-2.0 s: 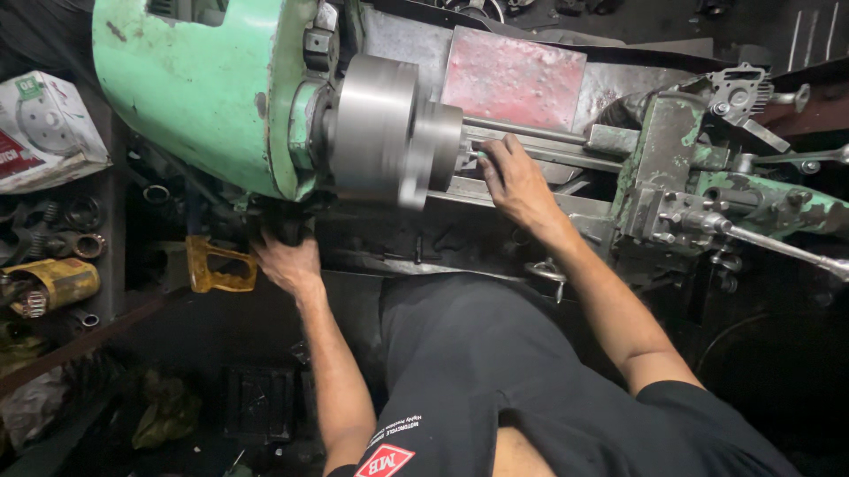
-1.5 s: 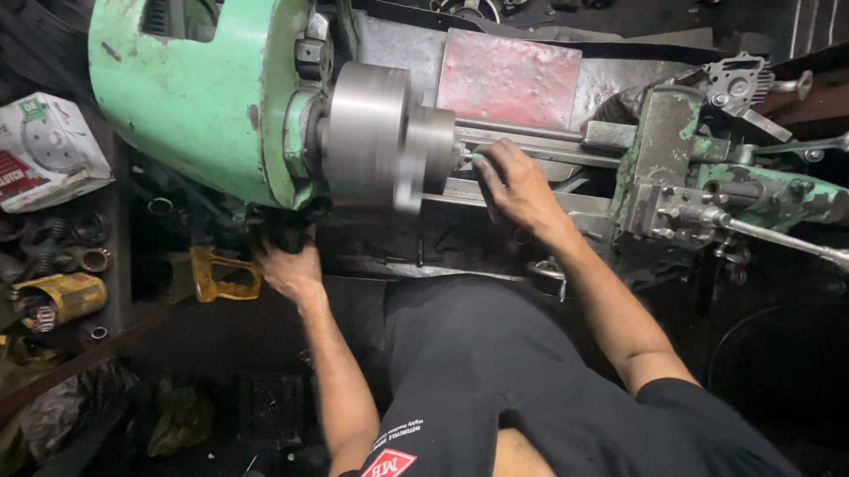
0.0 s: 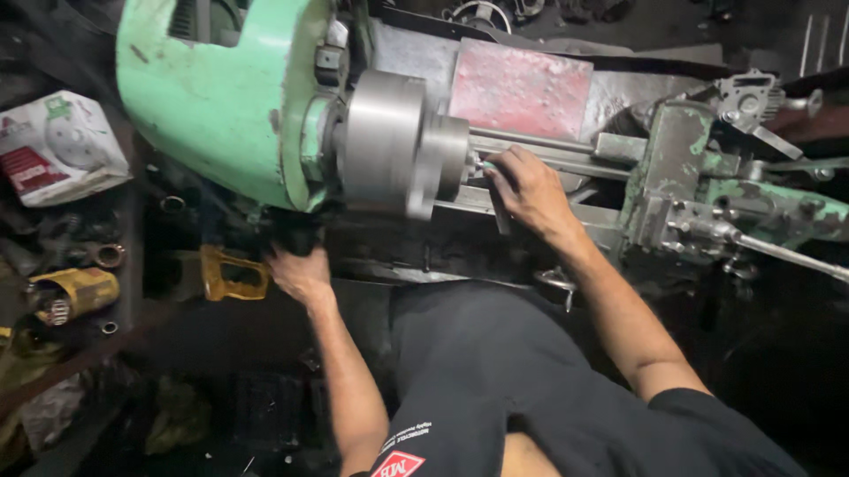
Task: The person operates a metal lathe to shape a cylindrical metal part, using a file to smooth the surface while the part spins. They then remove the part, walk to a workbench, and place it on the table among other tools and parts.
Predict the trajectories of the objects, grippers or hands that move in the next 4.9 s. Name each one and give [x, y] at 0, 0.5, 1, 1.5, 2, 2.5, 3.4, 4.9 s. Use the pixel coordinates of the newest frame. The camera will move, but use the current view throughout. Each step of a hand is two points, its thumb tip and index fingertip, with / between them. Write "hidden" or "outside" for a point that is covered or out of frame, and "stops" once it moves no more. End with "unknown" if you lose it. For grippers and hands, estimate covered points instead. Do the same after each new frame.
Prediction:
flat grey file: [500, 209] [489, 206] [522, 211] [501, 210] [493, 210] [518, 205] [494, 211] [493, 210]
right hand: [489, 174]/[490, 161] [487, 176]/[483, 159] [516, 181]/[515, 166] [487, 176]/[487, 158] [487, 177]/[485, 158] [517, 178]/[524, 158] [484, 175]/[483, 158] [487, 175]/[487, 161]

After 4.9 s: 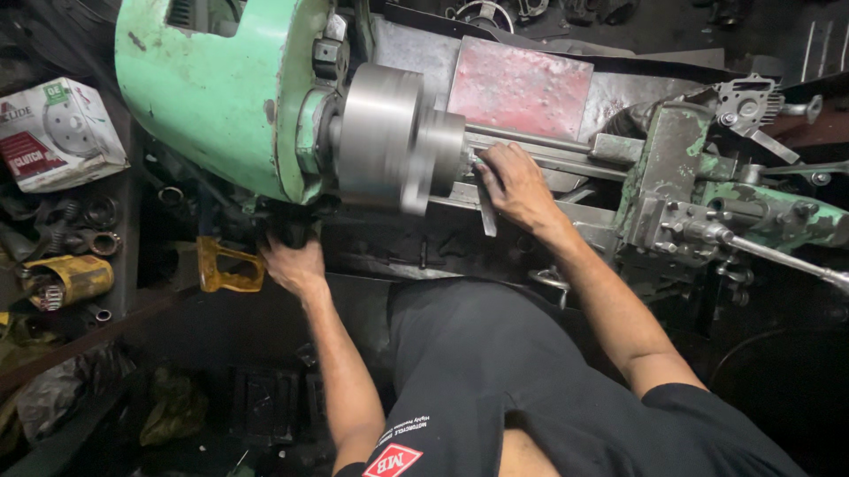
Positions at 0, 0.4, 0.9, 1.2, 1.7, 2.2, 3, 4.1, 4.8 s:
flat grey file: [487, 207] [484, 207] [487, 207] [486, 249] hidden hidden hidden hidden hidden
T-handle chuck key: [423, 252] [423, 252] [423, 252] [423, 252] [423, 252] [419, 255] [442, 248] [490, 171] [462, 154]
left hand: [312, 225]/[266, 223] [313, 223]/[266, 227] [312, 226]/[265, 220] [314, 228]/[268, 221] [296, 239]/[258, 228] [265, 238]/[251, 236] [225, 224]/[225, 207] [368, 144]/[340, 113] [357, 196]/[346, 190]
right hand: [482, 172]/[483, 157] [480, 171]/[481, 155] [480, 171]/[483, 160] [479, 210]/[483, 203] [403, 224]/[404, 227] [423, 267]/[413, 253] [455, 254]/[448, 243] [488, 186]/[490, 170] [475, 177]/[469, 151]

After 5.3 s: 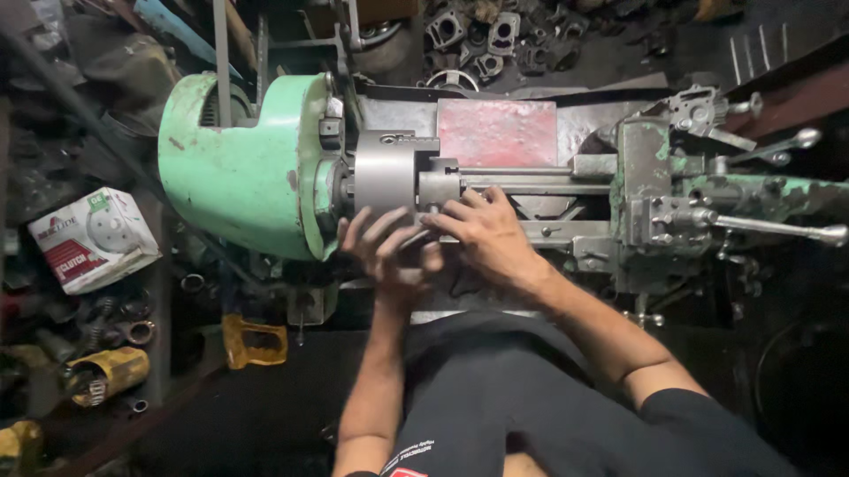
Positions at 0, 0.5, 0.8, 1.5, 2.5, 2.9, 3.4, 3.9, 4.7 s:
T-handle chuck key: [427, 231] [449, 194] [448, 198] [438, 202] [454, 188] [495, 265] [466, 285] [451, 313] hidden
small cylindrical metal part: [473, 194] [473, 194] [473, 194] [473, 194] [476, 189] [543, 202] [539, 220] [551, 285] [301, 452]
left hand: [422, 240]/[405, 235] [445, 221]/[436, 219] [447, 225]/[441, 224] [442, 227]/[436, 226] [451, 220]/[440, 207] [472, 288]/[467, 275] [461, 289]/[453, 282] [545, 320]/[546, 305] [354, 410]/[345, 396]
right hand: [460, 241]/[428, 216] [519, 212]/[522, 184] [535, 148]/[526, 135] [569, 152]/[557, 151] [479, 192]/[482, 193] [543, 196]/[539, 204] [530, 217]/[525, 222] [546, 269]/[540, 277] [316, 431]/[313, 433]

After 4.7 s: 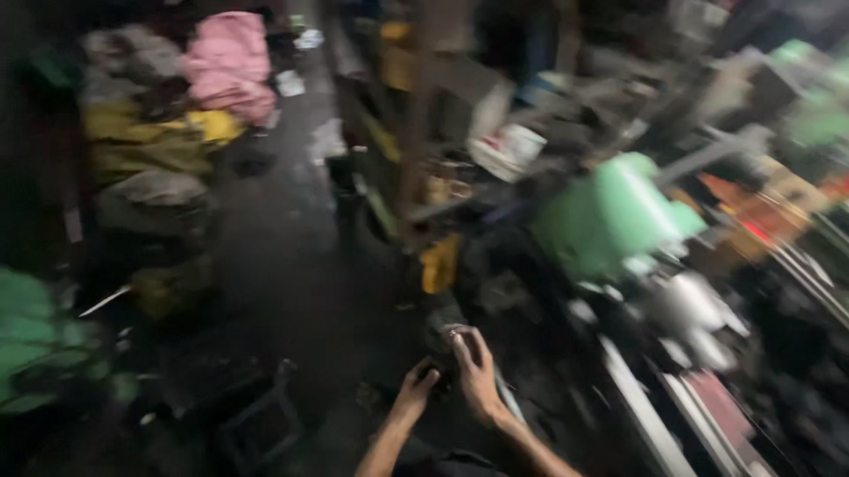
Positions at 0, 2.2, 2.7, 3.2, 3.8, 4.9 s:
small cylindrical metal part: [452, 333] hidden outside outside outside outside
right hand: [457, 338]/[449, 337] outside outside outside outside outside

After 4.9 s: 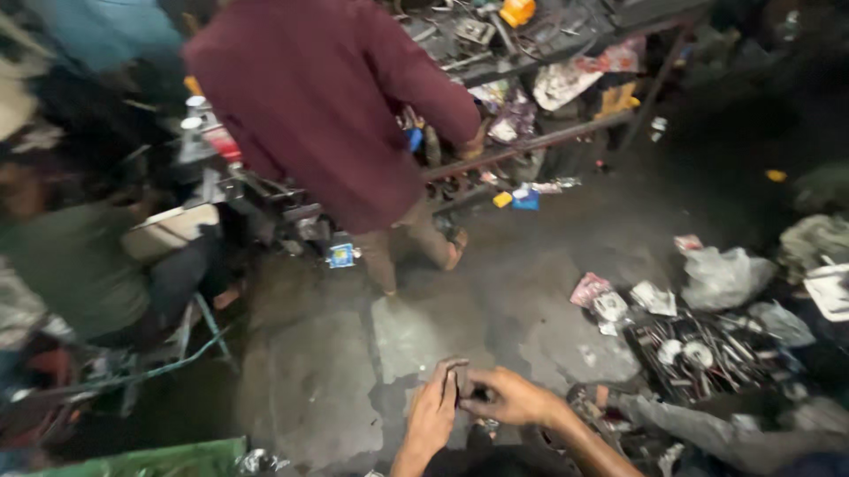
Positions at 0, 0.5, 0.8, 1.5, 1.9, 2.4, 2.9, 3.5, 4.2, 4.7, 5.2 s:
small cylindrical metal part: [463, 386] [467, 253] [487, 207] [525, 116] [544, 73] [517, 68] [497, 60] [466, 66] [519, 109] [622, 172] [673, 257]
purple banknotes: hidden hidden hidden hidden hidden hidden hidden outside outside [652, 86] [717, 282]
left hand: [450, 378]/[459, 365] [464, 245]/[472, 244] [486, 187]/[494, 181] [491, 117]/[495, 114] [538, 62]/[539, 62] [515, 61]/[515, 61] [502, 57]/[503, 59] [470, 60]/[468, 62] [520, 93]/[515, 114] [612, 163]/[615, 174] [667, 252]/[670, 266]
right hand: [466, 410]/[466, 397] [478, 265]/[480, 256] [491, 182]/[485, 167] [508, 118]/[506, 113] [546, 86]/[545, 87] [564, 59]/[559, 66] outside outside [506, 78]/[496, 86] [587, 172]/[583, 186] [614, 327]/[610, 346]

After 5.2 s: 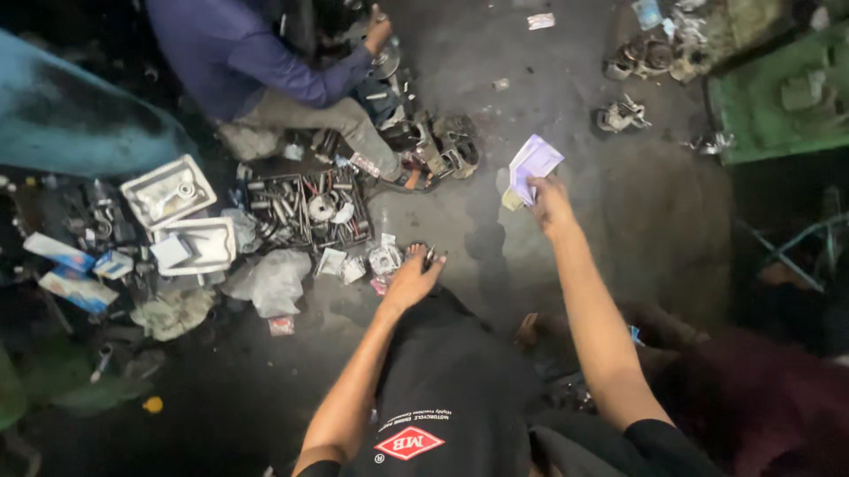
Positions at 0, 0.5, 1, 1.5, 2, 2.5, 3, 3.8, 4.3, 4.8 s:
small cylindrical metal part: [430, 260] [433, 221] [494, 178] [470, 195] [425, 193] [403, 212] [401, 209] [412, 180] [483, 127] [509, 133]
purple banknotes: [531, 170] [506, 128] [503, 118] [461, 100] [440, 79] [424, 88] [408, 91] [338, 2] stops
left hand: [445, 262]/[428, 252] [446, 223]/[433, 218] [498, 183]/[485, 179] [476, 195]/[461, 193] [433, 182]/[425, 184] [410, 202]/[402, 206] [407, 196]/[397, 200] [410, 180]/[408, 168] [469, 123]/[480, 122] [505, 122]/[511, 126]
right hand: [526, 179]/[526, 164] [512, 124]/[507, 124] [525, 99]/[518, 100] [480, 79]/[480, 81] [446, 61]/[441, 62] [426, 77]/[424, 74] [408, 78]/[408, 81] [435, 177]/[418, 179] [501, 136]/[501, 131] [523, 140]/[527, 137]

